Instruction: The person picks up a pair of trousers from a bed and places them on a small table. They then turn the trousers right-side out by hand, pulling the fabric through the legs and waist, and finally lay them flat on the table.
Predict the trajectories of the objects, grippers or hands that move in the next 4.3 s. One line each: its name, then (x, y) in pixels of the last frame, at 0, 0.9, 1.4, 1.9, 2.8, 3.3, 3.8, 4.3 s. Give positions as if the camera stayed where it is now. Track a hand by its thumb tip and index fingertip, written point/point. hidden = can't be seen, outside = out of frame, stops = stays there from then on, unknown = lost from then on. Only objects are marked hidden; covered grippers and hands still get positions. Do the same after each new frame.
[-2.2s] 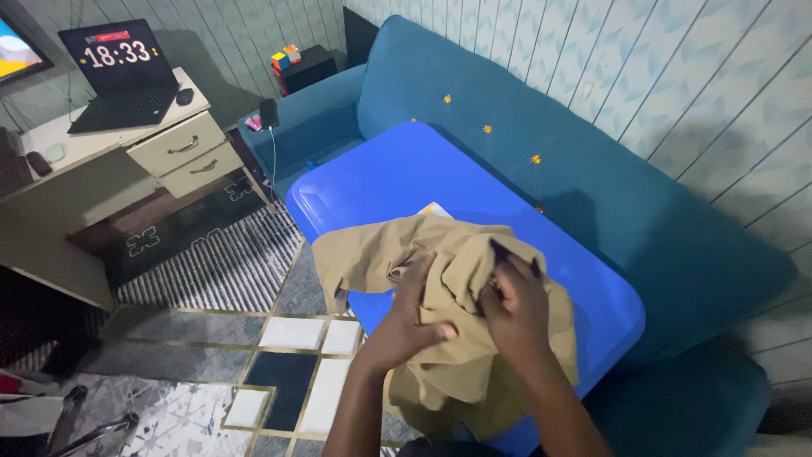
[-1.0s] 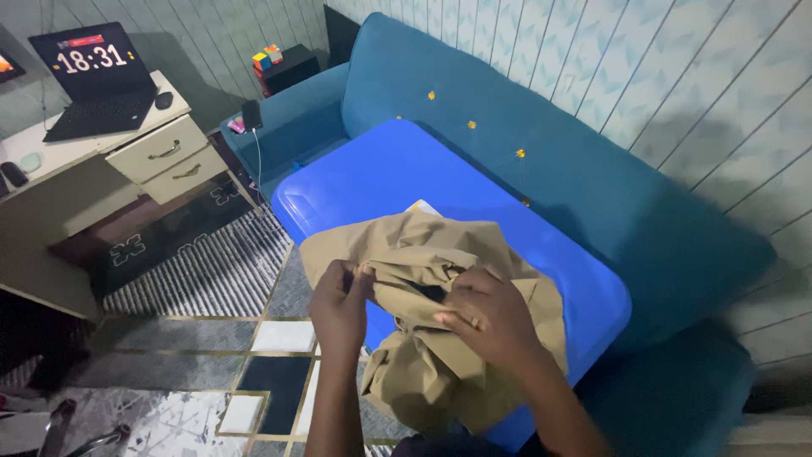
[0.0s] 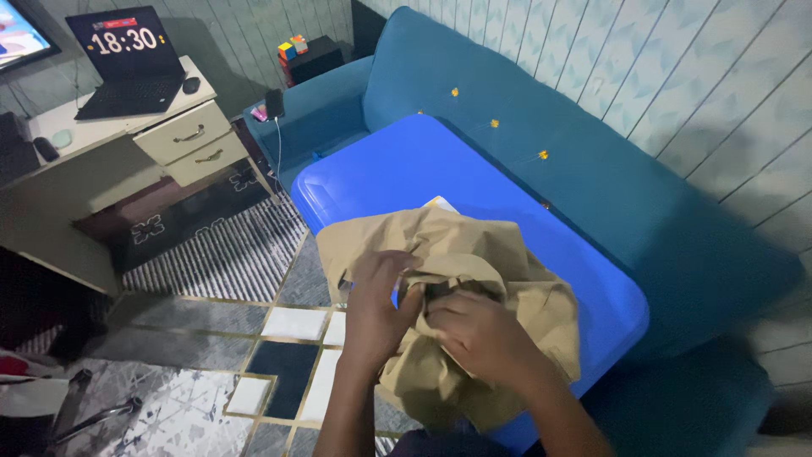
left hand: (421, 289)/(413, 265) (440, 289)/(429, 283) (422, 299)/(426, 281) (420, 297)/(417, 290) (448, 306)/(423, 280) (412, 274)/(395, 281) (448, 318)/(426, 253) (406, 298)/(417, 265)
right hand: (438, 336)/(431, 320) (451, 321)/(447, 315) (453, 310)/(453, 299) (458, 298)/(459, 293) (451, 293)/(436, 274) (451, 313)/(452, 312) (463, 285)/(462, 278) (490, 285)/(493, 270)

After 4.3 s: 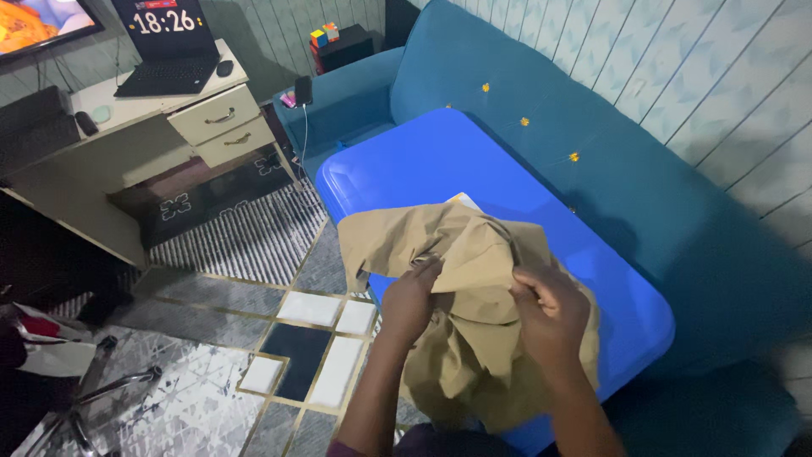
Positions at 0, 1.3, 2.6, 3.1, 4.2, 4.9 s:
left hand: (427, 293)/(440, 261) (459, 300)/(450, 299) (456, 290)/(450, 282) (453, 290)/(460, 274) (426, 269)/(417, 262) (461, 301)/(453, 287)
right hand: (515, 287)/(520, 272) (464, 319)/(456, 292) (464, 300)/(468, 289) (470, 304)/(460, 288) (495, 302)/(492, 286) (483, 294)/(490, 284)

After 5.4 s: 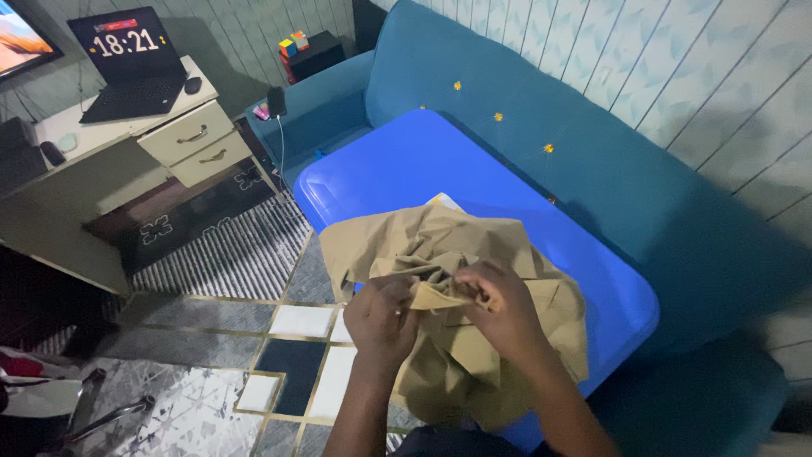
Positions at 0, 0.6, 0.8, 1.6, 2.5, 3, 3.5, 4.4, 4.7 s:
khaki trousers: (450, 308) (455, 302) (460, 302) (460, 309) (468, 300) (473, 305) (462, 315) (325, 393) outside
left hand: (418, 298)/(408, 290) (437, 300)/(439, 280) (439, 308)/(440, 289) (407, 273)/(401, 255) (451, 301)/(416, 234) (455, 304)/(428, 266) (411, 309)/(392, 280) (292, 354)/(288, 338) (224, 417)/(231, 363)
right hand: (464, 304)/(460, 282) (451, 323)/(446, 316) (451, 332)/(444, 326) (490, 317)/(483, 297) (490, 278)/(501, 254) (545, 332)/(565, 316) (537, 363)/(555, 358) (351, 354)/(352, 332) (300, 366)/(318, 352)

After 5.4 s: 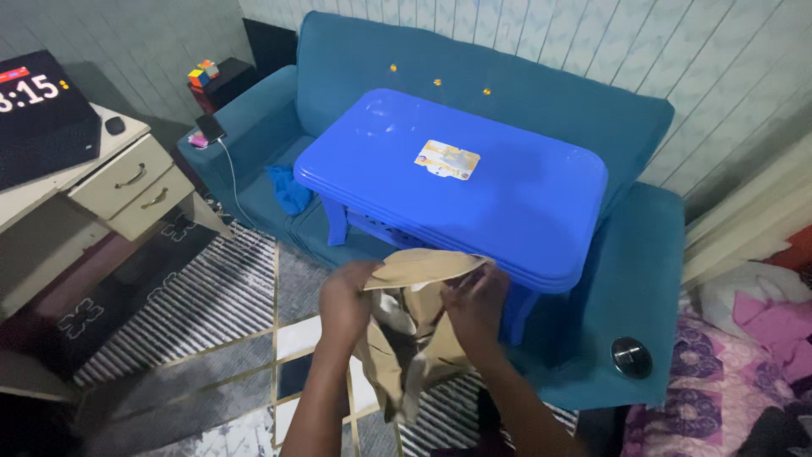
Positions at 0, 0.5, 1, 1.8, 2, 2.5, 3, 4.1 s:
khaki trousers: (412, 324) (397, 322) (386, 355) (419, 326) (413, 320) (414, 319) (406, 294) (467, 134)
left hand: (363, 284)/(377, 262) (322, 274)/(331, 256) (323, 306)/(324, 278) (322, 267)/(327, 256) (293, 268)/(291, 257) (286, 266)/(293, 265) (371, 219)/(373, 199) (326, 140)/(336, 121)
right hand: (449, 286)/(473, 272) (452, 261)/(456, 252) (415, 267)/(413, 257) (545, 282)/(550, 277) (542, 269)/(550, 263) (534, 266)/(534, 251) (404, 209)/(400, 184) (566, 155)/(569, 148)

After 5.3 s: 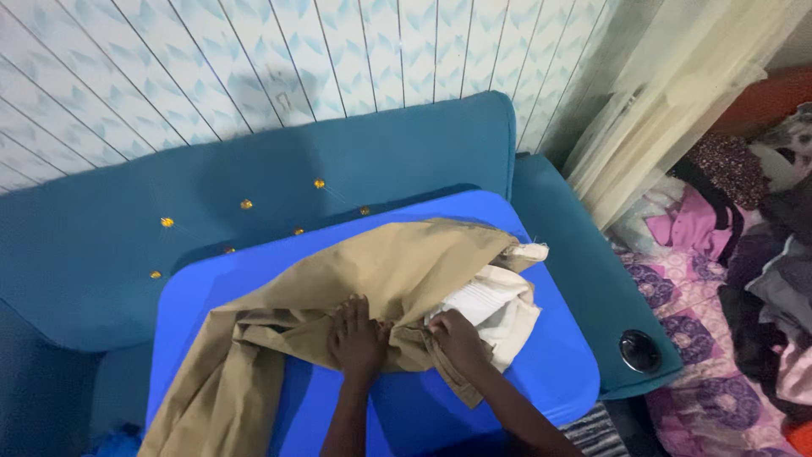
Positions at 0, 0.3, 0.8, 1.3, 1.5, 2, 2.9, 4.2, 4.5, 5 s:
left hand: (388, 327)/(361, 299) (399, 314)/(381, 299) (392, 309)/(399, 306) (380, 308)/(388, 312) (391, 312)/(396, 312) (396, 308)/(396, 307) (408, 320)/(395, 315) (370, 314)/(359, 307) (377, 313)/(363, 298) (455, 355)/(457, 334)
right hand: (433, 333)/(435, 326) (429, 334)/(431, 327) (444, 294)/(435, 290) (484, 258)/(476, 252) (525, 250)/(506, 243) (436, 323)/(442, 318) (447, 322)/(451, 317) (495, 322)/(491, 328) (481, 338)/(471, 297) (468, 313)/(467, 276)

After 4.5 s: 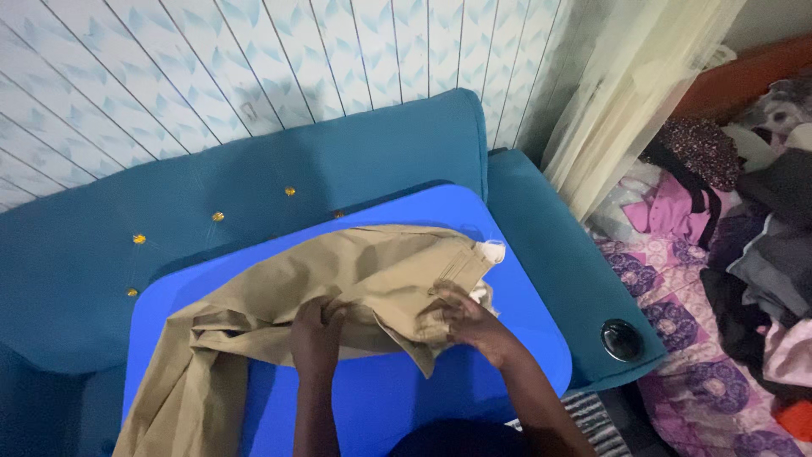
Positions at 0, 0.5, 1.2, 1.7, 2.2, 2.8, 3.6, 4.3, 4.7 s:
left hand: (344, 312)/(330, 299) (417, 350)/(418, 329) (404, 329)/(399, 315) (406, 330)/(401, 314) (400, 320)/(405, 310) (399, 327)/(400, 312) (400, 329)/(395, 316) (403, 334)/(396, 326) (404, 334)/(396, 328)
right hand: (449, 332)/(441, 292) (430, 308)/(431, 271) (425, 314)/(425, 300) (423, 310)/(424, 299) (419, 310)/(413, 304) (421, 324)/(418, 305) (416, 325)/(417, 310) (417, 328)/(421, 320) (417, 330)/(418, 321)

